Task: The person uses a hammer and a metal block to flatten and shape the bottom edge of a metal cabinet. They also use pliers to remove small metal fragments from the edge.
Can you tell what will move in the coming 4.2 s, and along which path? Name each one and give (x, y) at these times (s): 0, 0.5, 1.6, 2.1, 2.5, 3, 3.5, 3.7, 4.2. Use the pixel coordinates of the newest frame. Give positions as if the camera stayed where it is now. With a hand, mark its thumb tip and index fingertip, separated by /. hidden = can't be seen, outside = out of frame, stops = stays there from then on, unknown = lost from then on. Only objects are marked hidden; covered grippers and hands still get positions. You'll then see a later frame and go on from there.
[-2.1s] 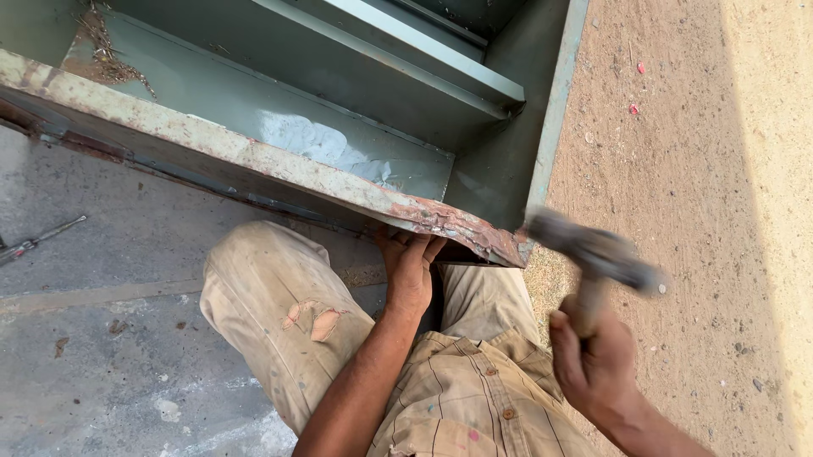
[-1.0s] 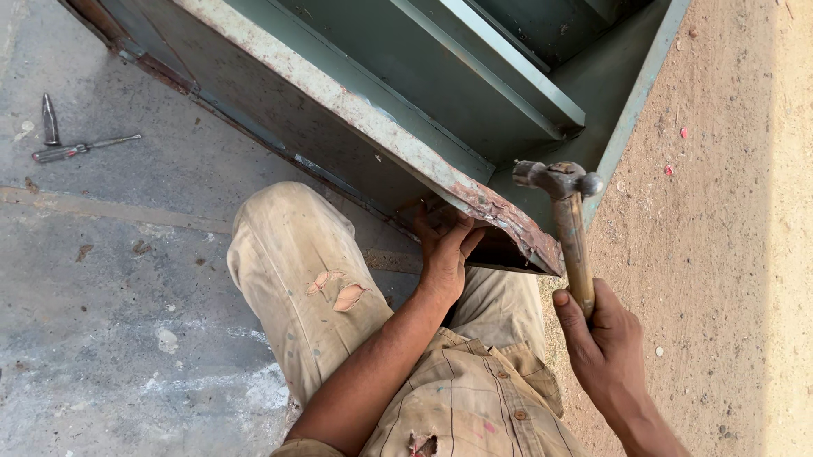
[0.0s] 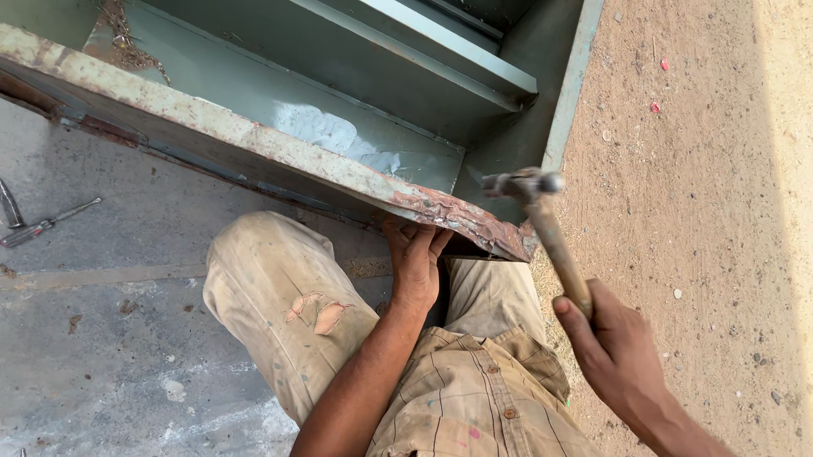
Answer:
ball-peen hammer with wooden handle: (549, 235) (671, 290) (717, 348) (534, 275) (681, 351) (678, 348) (544, 298) (588, 323) (594, 299)
rectangular metal block: hidden hidden (426, 242) (430, 243) (431, 250) (444, 255) stops
left hand: (431, 221)/(406, 205) (438, 225)/(414, 212) (454, 236)/(421, 217) (457, 240)/(426, 221) (457, 245)/(427, 226) (473, 252)/(439, 228) (477, 255)/(441, 229) stops
right hand: (560, 306)/(570, 323) (588, 315)/(590, 339) (603, 335)/(606, 360) (557, 335)/(576, 355) (619, 363)/(620, 377) (614, 358)/(616, 367) (563, 357)/(587, 379) (569, 354)/(587, 371) (579, 347)/(598, 373)

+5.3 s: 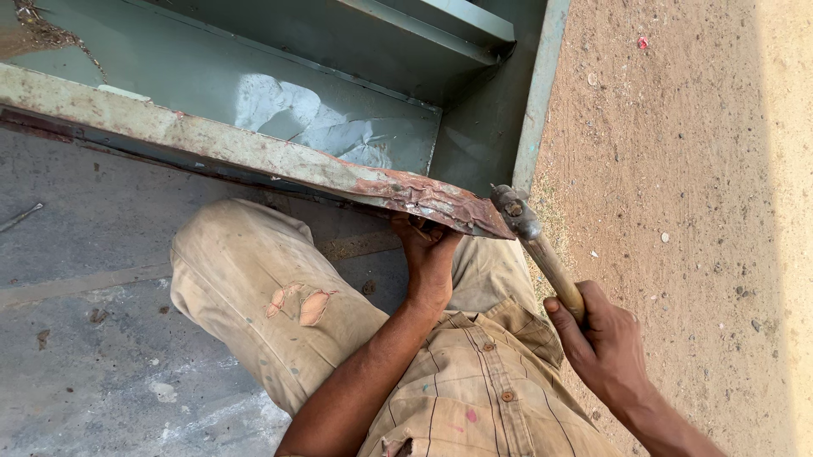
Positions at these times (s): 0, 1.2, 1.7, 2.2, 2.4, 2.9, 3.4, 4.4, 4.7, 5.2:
ball-peen hammer with wooden handle: (541, 251) (549, 249) (531, 239) (544, 219) (541, 211) (542, 221) (702, 271) (466, 193) (518, 216) (537, 204)
rectangular metal block: (424, 227) (396, 218) (394, 214) (392, 210) (379, 209) hidden hidden hidden hidden hidden
left hand: (463, 226)/(421, 202) (430, 212)/(386, 183) (427, 208)/(389, 182) (418, 202)/(386, 183) (405, 202)/(372, 182) (391, 208)/(358, 177) (396, 206)/(365, 181) (403, 187)/(376, 166) (401, 189)/(374, 170) (399, 194)/(369, 171)
right hand: (551, 306)/(573, 321) (532, 291)/(551, 310) (538, 301)/(555, 319) (540, 280)/(548, 302) (540, 273)/(543, 295) (538, 278)/(540, 283) (583, 278)/(579, 286) (503, 254)/(514, 271) (508, 265)/(528, 279) (510, 256)/(528, 276)

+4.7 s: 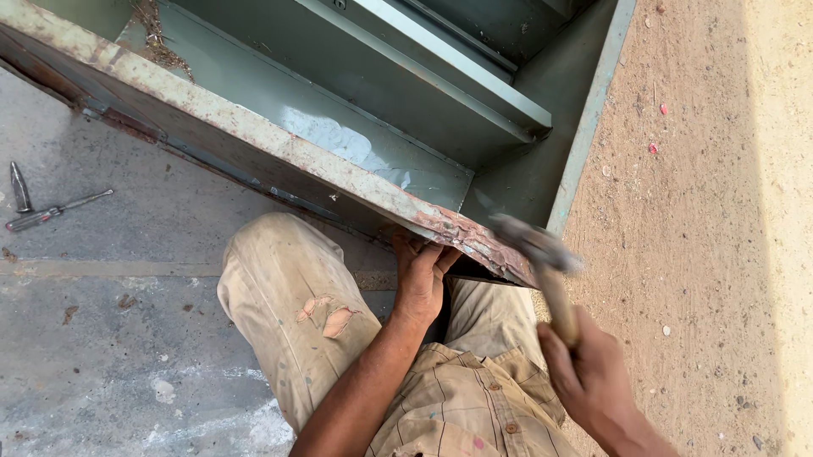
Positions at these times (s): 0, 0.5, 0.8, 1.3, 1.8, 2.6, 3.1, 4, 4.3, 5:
ball-peen hammer with wooden handle: (549, 279) (569, 271) (535, 279) (531, 246) (527, 227) (539, 186) (491, 247) (489, 240) (492, 241) (493, 250)
left hand: (442, 240)/(417, 219) (439, 244)/(413, 220) (433, 253)/(408, 225) (396, 286)/(394, 271) (389, 300)/(393, 287) (390, 291)/(401, 281) (384, 291)/(398, 283) (379, 284)/(398, 278) stops
right hand: (536, 322)/(551, 340) (541, 312)/(554, 334) (533, 329)/(558, 345) (575, 306)/(562, 282) (557, 270)/(542, 234) (559, 280)/(538, 236) (541, 288)/(512, 250) (541, 288)/(515, 249) (536, 284)/(508, 243) (531, 299)/(511, 262)

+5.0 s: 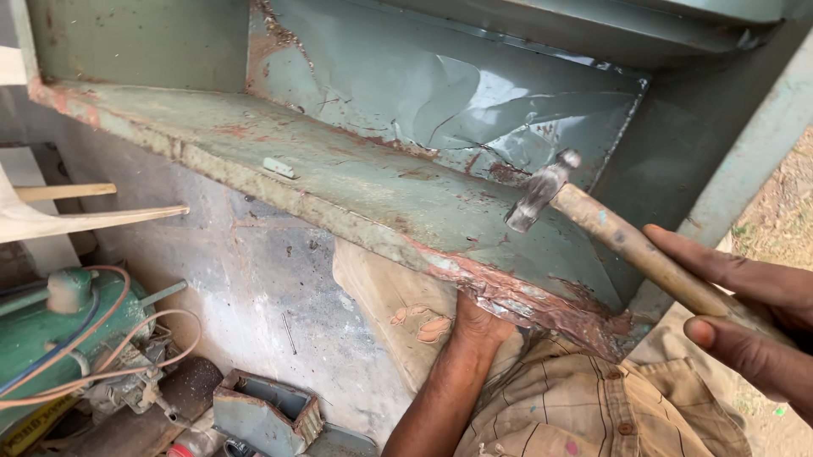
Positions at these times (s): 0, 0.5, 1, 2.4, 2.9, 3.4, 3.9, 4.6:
ball-peen hammer with wooden handle: (622, 241) (667, 194) (718, 210) (682, 226) (691, 214) (710, 231) (770, 375) (621, 326)
curved flat steel dolly: hidden hidden hidden (447, 195) (437, 178) (471, 209) (476, 208) (499, 227)
left hand: (474, 262)/(506, 242) (459, 237)/(495, 216) (439, 200)/(469, 185) (425, 183)/(396, 197) (404, 169)/(395, 187) (445, 211)/(464, 206) (435, 227)/(456, 215) (487, 227)/(505, 228)
right hand: (664, 330)/(656, 258) (715, 307)/(728, 217) (686, 327)/(724, 237) (638, 279)/(684, 196) (643, 271)/(686, 183) (659, 283)/(705, 200) (682, 405)/(725, 342) (621, 366)/(629, 347)

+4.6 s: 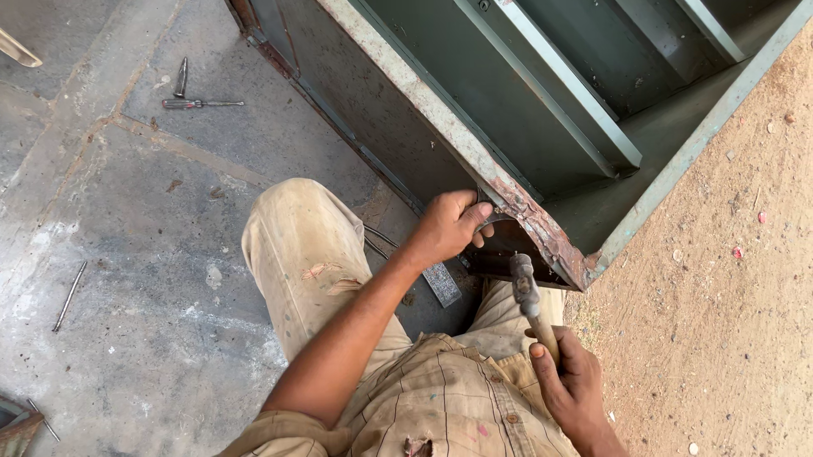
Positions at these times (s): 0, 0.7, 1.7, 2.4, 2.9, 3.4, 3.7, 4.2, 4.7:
ball-peen hammer with wooden handle: (536, 315) (470, 298) (451, 310) (592, 276) (585, 224) (523, 236) (528, 237) (578, 248) (557, 249)
curved flat steel dolly: (490, 213) (478, 226) (476, 228) (466, 207) hidden hidden hidden hidden hidden
left hand: (489, 206)/(487, 221) (497, 206)/(501, 211) (491, 207)/(497, 213) (475, 197)/(482, 203) (449, 220)/(463, 215) (448, 220)/(461, 217) (445, 223)/(457, 219) (443, 224)/(457, 219) (438, 228)/(452, 225)
right hand: (531, 345)/(535, 335) (467, 324)/(475, 336) (476, 316)/(482, 293) (584, 326)/(574, 305) (581, 267)/(599, 222) (554, 296)/(564, 245) (558, 298)/(574, 253) (577, 291)/(592, 236) (573, 311)/(588, 257)

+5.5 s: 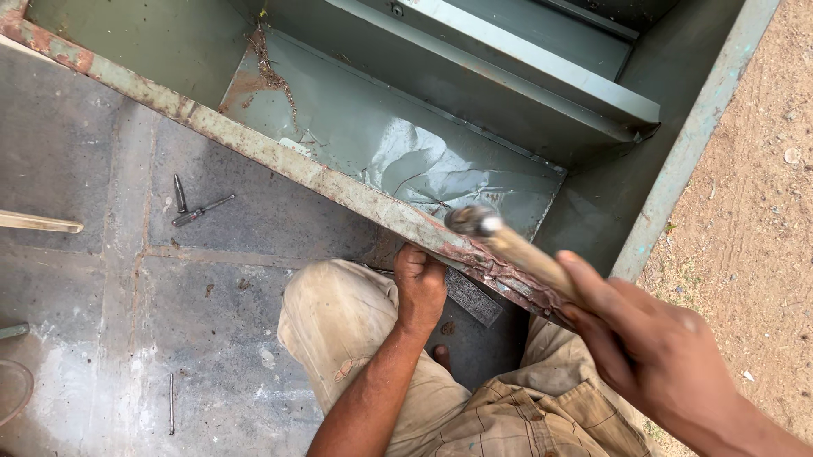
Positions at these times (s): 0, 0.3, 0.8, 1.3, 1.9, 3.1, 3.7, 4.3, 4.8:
ball-peen hammer with wooden handle: (521, 254) (531, 245) (516, 237) (500, 237) (540, 263) (642, 297) (638, 314) (646, 280) (654, 300)
left hand: (440, 254)/(449, 249) (439, 255)/(449, 250) (439, 253)/(451, 244) (439, 255)/(448, 248) (436, 261)/(447, 251) (472, 258)/(477, 249) (481, 264)/(486, 263) (484, 274)/(490, 280) (406, 291)/(407, 282)
right hand: (575, 319)/(574, 250) (558, 310)/(558, 243) (557, 307)/(558, 236) (548, 308)/(544, 237) (586, 337)/(582, 266) (628, 355)/(654, 293) (635, 366)/(658, 306) (644, 351)/(663, 313) (633, 352)/(636, 328)

